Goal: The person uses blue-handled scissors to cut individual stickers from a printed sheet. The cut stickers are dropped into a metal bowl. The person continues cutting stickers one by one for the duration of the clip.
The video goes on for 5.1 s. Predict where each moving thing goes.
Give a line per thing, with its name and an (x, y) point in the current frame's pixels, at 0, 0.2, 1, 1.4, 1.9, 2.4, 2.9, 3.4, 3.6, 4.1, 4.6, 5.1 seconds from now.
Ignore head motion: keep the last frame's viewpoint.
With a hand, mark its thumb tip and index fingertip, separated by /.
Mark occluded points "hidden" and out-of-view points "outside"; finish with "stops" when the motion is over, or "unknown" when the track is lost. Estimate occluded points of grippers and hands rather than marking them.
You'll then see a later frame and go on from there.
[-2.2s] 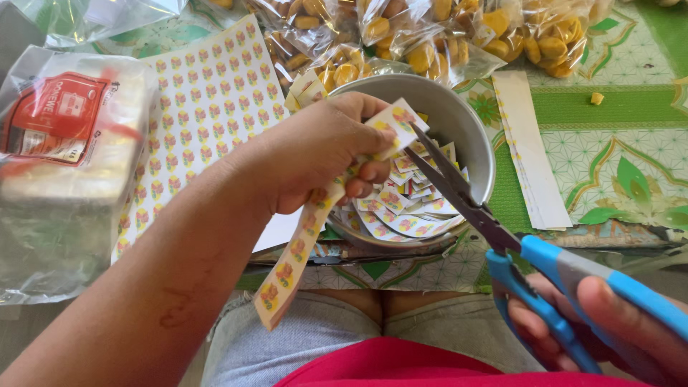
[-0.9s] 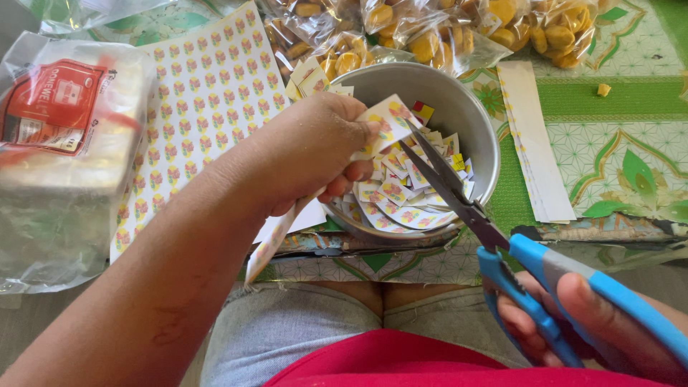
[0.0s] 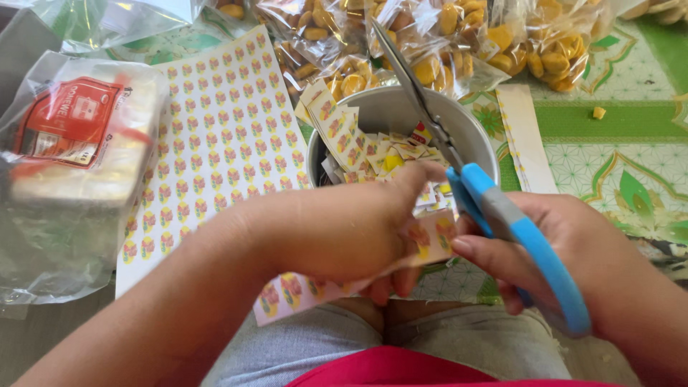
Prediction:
blue-handled scissors: (469, 183) (463, 164) (531, 252) (509, 241) (500, 247) (504, 255) (512, 266) (502, 262) (508, 263) (504, 262) (522, 241) (518, 260)
printed sticker strip: (360, 274) (364, 266) (344, 162) (351, 178) (354, 180) (352, 182) (339, 180) (351, 189) (347, 178) (362, 189) (403, 151) (373, 151)
left hand: (413, 241)/(430, 182) (425, 234)/(430, 214) (356, 158)/(343, 182) (371, 172)/(352, 195) (374, 170)/(358, 191) (381, 161)/(371, 186) (375, 154)/(367, 179) (398, 159)/(387, 186) (367, 164)/(383, 136) (402, 173)/(392, 115) (373, 155)/(355, 194) (348, 161)/(339, 191)
right hand: (462, 250)/(468, 240) (452, 224)/(467, 226) (597, 271)/(547, 315) (574, 262)/(518, 304) (533, 271)/(520, 318) (561, 274)/(525, 323) (562, 291)/(537, 334) (528, 281)/(531, 330) (557, 283)/(531, 328) (533, 286)/(528, 328) (557, 261)/(552, 314) (580, 279)/(541, 325)

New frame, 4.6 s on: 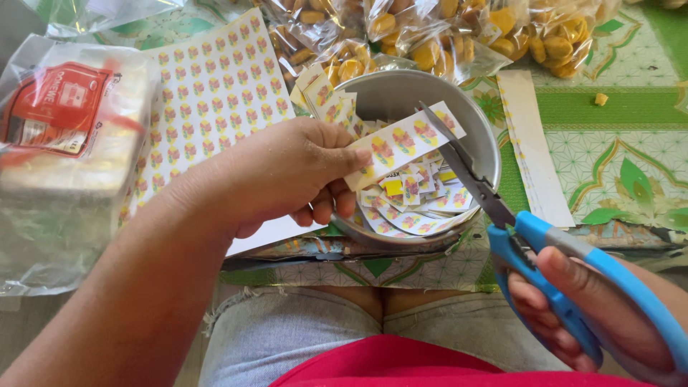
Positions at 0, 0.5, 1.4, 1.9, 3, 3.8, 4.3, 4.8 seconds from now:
blue-handled scissors: (520, 234) (516, 254) (513, 254) (498, 253) (494, 256) (511, 255) (500, 252) (504, 237)
printed sticker strip: (400, 145) (370, 145) (374, 148) (388, 163) (383, 168) (375, 137) (392, 154) hidden
left hand: (369, 149)/(351, 189) (344, 155)/(335, 186) (355, 151)/(357, 183) (379, 159)/(372, 196) (364, 163)/(345, 190) (355, 134)/(357, 153) (383, 147)/(376, 165) (370, 175)/(362, 149)
right hand: (556, 254)/(550, 307) (578, 272)/(539, 319) (559, 274)/(529, 326) (531, 276)/(522, 331) (519, 272)/(522, 320) (568, 267)/(528, 318) (534, 271)/(527, 323) (541, 250)/(526, 310)

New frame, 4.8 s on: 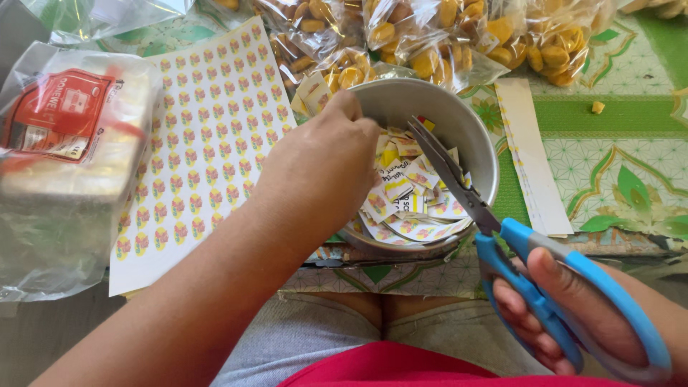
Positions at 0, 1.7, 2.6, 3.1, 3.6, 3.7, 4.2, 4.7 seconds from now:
blue-handled scissors: (505, 239) (501, 236) (525, 117) (459, 100) (490, 88) (563, 56) (664, 129) (622, 69)
pair of long printed sticker strips: hidden hidden (348, 235) (347, 245) (354, 224) (381, 171) (513, 82) (448, 139)
right hand: (542, 251)/(527, 311) (523, 254)/(512, 298) (490, 174)/(482, 167) (440, 159)/(440, 132) (465, 142)/(466, 117) (508, 113)/(517, 98) (638, 74)/(641, 85) (543, 120)/(558, 93)

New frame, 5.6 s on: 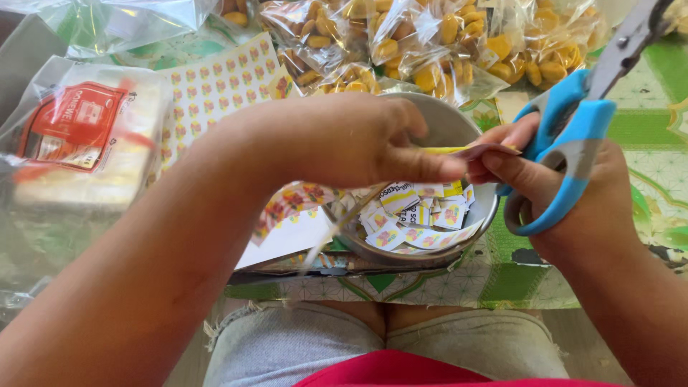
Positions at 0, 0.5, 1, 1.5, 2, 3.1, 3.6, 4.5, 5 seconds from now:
blue-handled scissors: (581, 113) (563, 105) (531, 94) (524, 95) (500, 112) (496, 123) (489, 124) (621, 107) (536, 241)
pair of long printed sticker strips: (371, 188) (385, 191) (360, 194) (363, 207) (364, 216) (369, 231) (368, 223) (339, 176) (341, 181)
left hand: (460, 184)/(418, 160) (463, 129)/(453, 192) (447, 102)/(450, 174) (436, 112)/(453, 180) (441, 120)/(459, 176) (445, 129)/(452, 175) (444, 120)/(444, 161) (391, 145)/(390, 174) (379, 150)/(378, 178)
right hand: (496, 154)/(510, 148) (482, 148)/(498, 138) (479, 135)/(481, 123) (479, 144)/(472, 111) (465, 153)/(462, 116) (464, 154)/(464, 111) (459, 158)/(464, 111) (615, 154)/(541, 167) (606, 257)/(551, 305)

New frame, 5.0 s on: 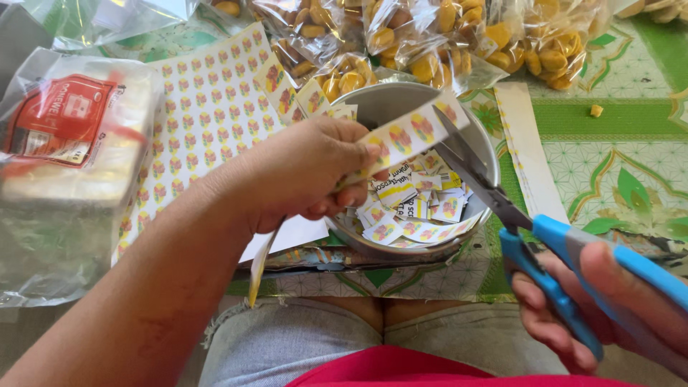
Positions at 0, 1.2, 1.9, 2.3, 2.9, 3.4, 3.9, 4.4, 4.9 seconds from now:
blue-handled scissors: (535, 236) (518, 245) (505, 248) (516, 248) (513, 258) (507, 243) (518, 260) (532, 242) (535, 250)
pair of long printed sticker strips: (339, 177) (339, 186) (341, 190) (341, 187) (340, 180) (352, 197) (350, 189) (370, 173) (357, 153)
left hand: (377, 145)/(377, 174) (384, 147)/(386, 178) (386, 145)/(390, 172) (395, 156)/(384, 180) (393, 133)/(379, 167) (407, 164)/(404, 174) (407, 154)/(411, 121) (382, 172)/(403, 148) (359, 154)/(350, 180)
right hand: (606, 253)/(550, 301) (573, 256)/(531, 310) (524, 279)/(522, 308) (593, 284)/(508, 296) (581, 292)/(527, 315) (543, 268)/(529, 308) (572, 289)/(544, 326) (574, 264)/(567, 312) (592, 274)/(553, 329)

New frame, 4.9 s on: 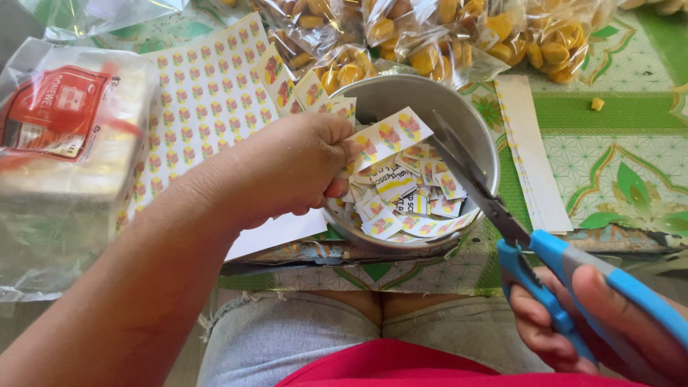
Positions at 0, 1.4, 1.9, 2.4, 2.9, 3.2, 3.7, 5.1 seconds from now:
blue-handled scissors: (533, 249) (515, 254) (500, 259) (529, 249) (501, 248) (499, 248) (501, 248) (520, 237)
pair of long printed sticker strips: (355, 153) (362, 153) (373, 180) (375, 148) (398, 151) (396, 153) (400, 146) hidden
left hand: (357, 154)/(348, 180) (382, 140)/(383, 144) (387, 164)/(396, 123) (359, 150)/(342, 96) (376, 151)/(360, 100) (372, 149)/(353, 102) (385, 140)/(358, 93) (377, 143)/(361, 92)
right hand: (590, 273)/(551, 328) (561, 276)/(529, 325) (542, 281)/(529, 330) (587, 272)/(554, 330) (557, 265)/(524, 326) (537, 268)/(530, 325) (562, 273)/(529, 327) (575, 243)/(536, 316)

